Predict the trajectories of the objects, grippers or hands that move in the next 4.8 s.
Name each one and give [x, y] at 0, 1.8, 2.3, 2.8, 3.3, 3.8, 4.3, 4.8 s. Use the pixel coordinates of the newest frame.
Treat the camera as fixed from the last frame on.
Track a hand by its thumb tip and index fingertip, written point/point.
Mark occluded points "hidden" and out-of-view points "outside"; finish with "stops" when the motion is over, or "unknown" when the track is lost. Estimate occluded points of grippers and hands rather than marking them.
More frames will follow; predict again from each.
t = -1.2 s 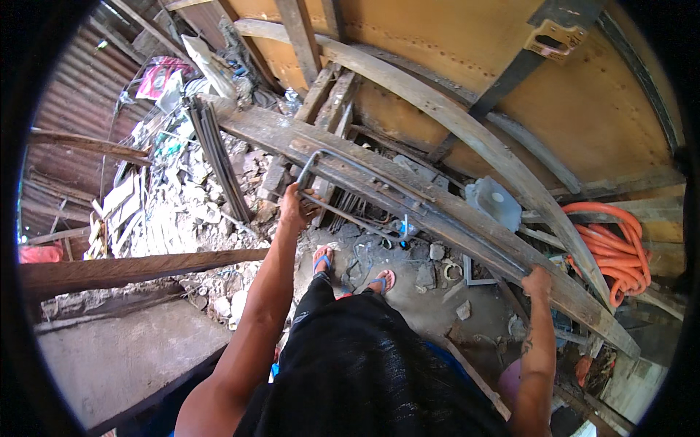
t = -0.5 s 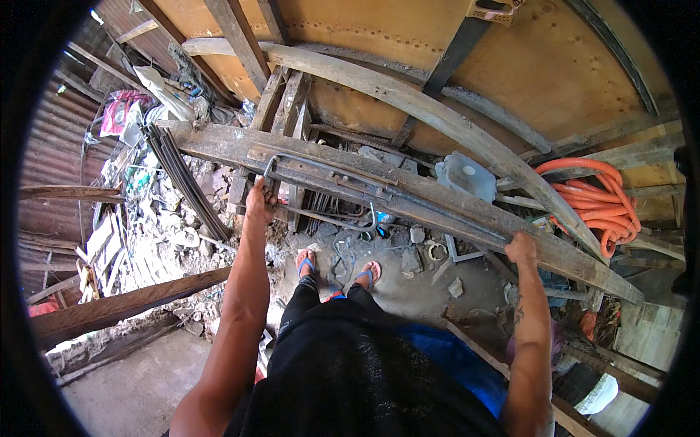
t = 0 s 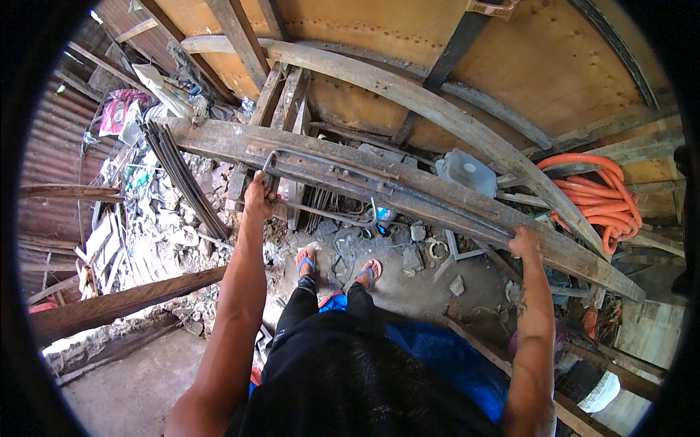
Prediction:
steel pipe lever: [451, 208] [410, 259] [376, 263] [358, 258] [357, 272] [346, 291] [406, 287] [458, 214]
bent rectangular rebar loop: [325, 188] [324, 187] [324, 187] [324, 187] [324, 187] [324, 182] [289, 208] [335, 223]
left hand: [259, 170]/[262, 184] [424, 319]/[421, 324] [358, 338]/[351, 332] [330, 330]/[323, 323] [326, 321]/[331, 323] [270, 169]/[275, 177] [231, 210]/[245, 217] [300, 277]/[317, 282]
right hand: [516, 240]/[515, 233] [410, 344]/[418, 341] [330, 347]/[337, 356] [300, 338]/[303, 344] [297, 361]/[303, 366] [298, 364]/[306, 368] [375, 383]/[384, 388] [521, 283]/[524, 271]

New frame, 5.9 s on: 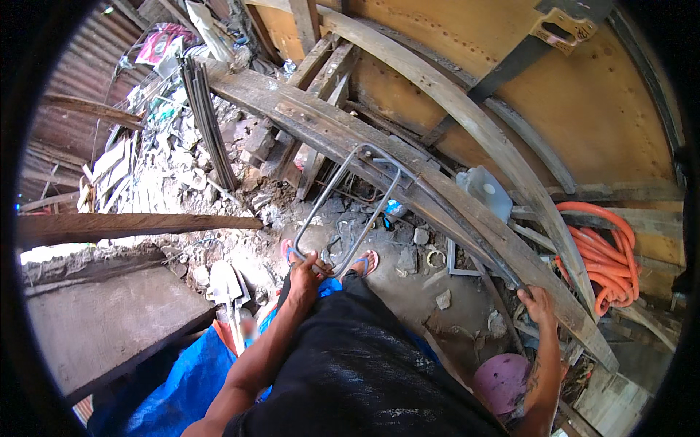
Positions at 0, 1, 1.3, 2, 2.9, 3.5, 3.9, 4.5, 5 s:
steel pipe lever: [477, 236] [487, 233] [506, 258] [473, 218] [470, 238] [419, 121] [397, 119] [440, 133] [442, 139]
bent rectangular rebar loop: [350, 210] [351, 215] [350, 212] [357, 213] [349, 201] [348, 208] [344, 206] [363, 217] [360, 212]
left hand: [314, 252]/[316, 259] [336, 263]/[319, 264] [331, 253]/[314, 253] [339, 254]/[316, 254] [286, 212]/[301, 222] [295, 217]/[296, 229] [302, 214]/[299, 231] [334, 194]/[327, 217] [330, 196]/[324, 221]
right hand: [519, 293]/[529, 288] [528, 285]/[535, 281] [543, 315]/[551, 317] [556, 265]/[578, 259] [533, 294]/[550, 291] [428, 220]/[438, 232] [382, 204]/[404, 211] [391, 205]/[405, 210] [412, 224]/[413, 238]

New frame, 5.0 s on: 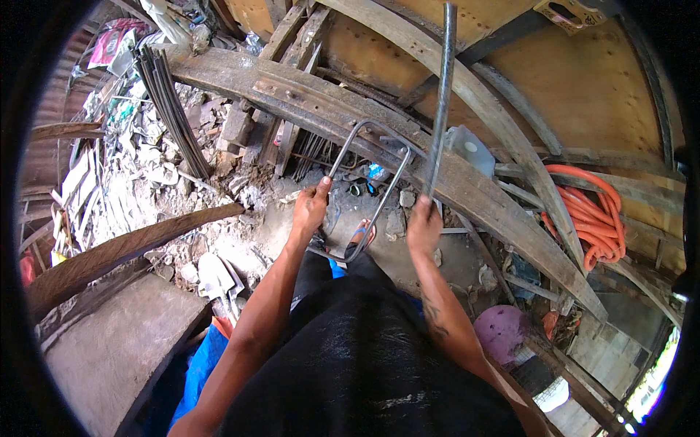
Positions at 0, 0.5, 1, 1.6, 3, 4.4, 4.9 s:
steel pipe lever: [442, 109] [372, 176] [428, 189] [402, 199] [471, 223] [456, 196] [456, 195]
right hand: [417, 199]/[417, 211] [436, 262]/[445, 265] [466, 282]/[463, 277] [452, 275]/[454, 278] [498, 275]/[509, 273] [493, 245]/[505, 240] [493, 245]/[504, 242]

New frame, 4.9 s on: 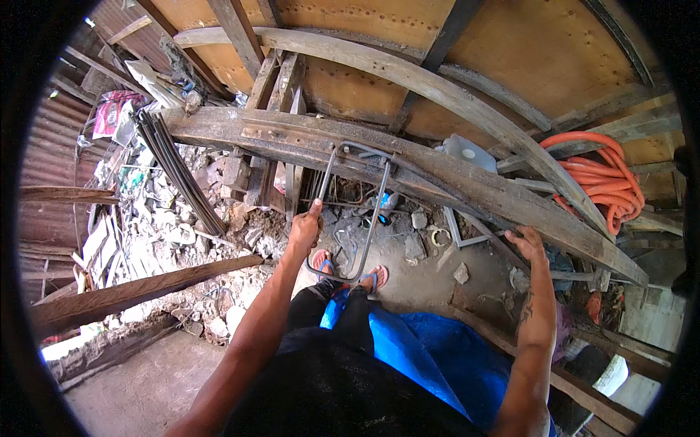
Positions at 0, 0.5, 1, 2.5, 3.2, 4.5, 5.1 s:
steel pipe lever: [457, 197] [456, 196] [456, 193] [413, 234] [389, 252] [344, 230] [325, 201]
left hand: [317, 199]/[317, 226] [315, 199]/[316, 225] [317, 198]/[314, 223] [410, 316]/[406, 314] [349, 327]/[348, 321] [275, 283]/[270, 278] [261, 258]/[258, 255]
right hand: [506, 235]/[518, 230] [509, 229]/[516, 236] [508, 229]/[518, 235] [406, 318]/[409, 323] [321, 332]/[332, 328] [237, 270]/[245, 263] [229, 246]/[228, 248]

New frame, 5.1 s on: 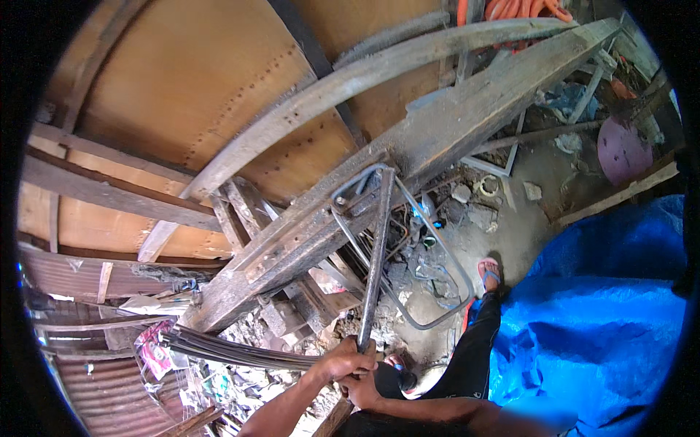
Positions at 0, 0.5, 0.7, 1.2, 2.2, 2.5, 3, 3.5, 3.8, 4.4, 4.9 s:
steel pipe lever: [376, 262] [391, 267] [385, 267] [402, 323] [513, 162] [518, 172] [501, 149] [485, 124] [481, 125] [470, 120] [469, 119]
bent rectangular rebar loop: [404, 247] [404, 247] [404, 247] [404, 247] [396, 197] [442, 229] [430, 371] outside outside outside hidden
left hand: [373, 364]/[367, 364] [367, 371]/[360, 369] [345, 363]/[333, 361] [396, 409]/[382, 402] [328, 197]/[345, 200] [459, 278]/[461, 292] [459, 389]/[465, 393] outside outside [399, 380]/[409, 380] [383, 357]/[391, 358]
right hand: [336, 379]/[337, 381] [329, 388]/[331, 390] [310, 377]/[312, 381] [348, 423]/[349, 423] [556, 245]/[566, 250] [562, 245]/[564, 245] [550, 225]/[553, 223] [528, 193]/[538, 197] [507, 189]/[516, 197] [477, 184]/[488, 191] [479, 182]/[490, 190]

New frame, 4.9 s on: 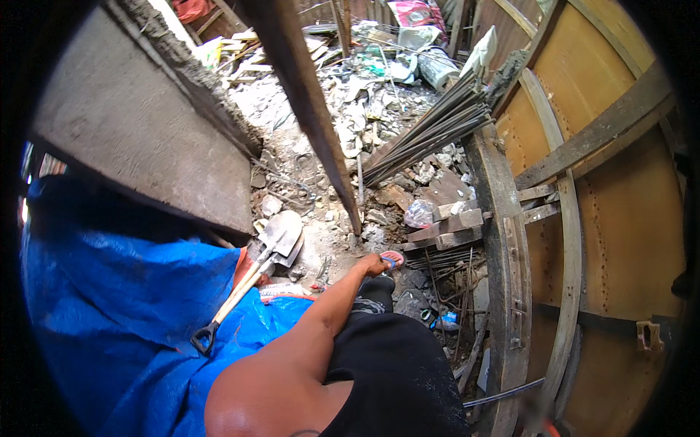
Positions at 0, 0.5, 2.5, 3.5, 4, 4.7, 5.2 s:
steel pipe lever: [501, 394] [486, 395] [453, 392] [437, 396] [441, 394] [455, 397] [444, 395]
straight rebar rod: hidden hidden [663, 178] [500, 265] [514, 269] [497, 231] [504, 260]
left hand: [392, 266]/[382, 267] [429, 202]/[421, 200] unknown
right hand: [463, 382]/[455, 386] [451, 378]/[442, 381] [395, 380]/[391, 382] [385, 382]/[376, 386] [396, 383]/[390, 386] [407, 386]/[401, 386] [412, 386]/[404, 387]

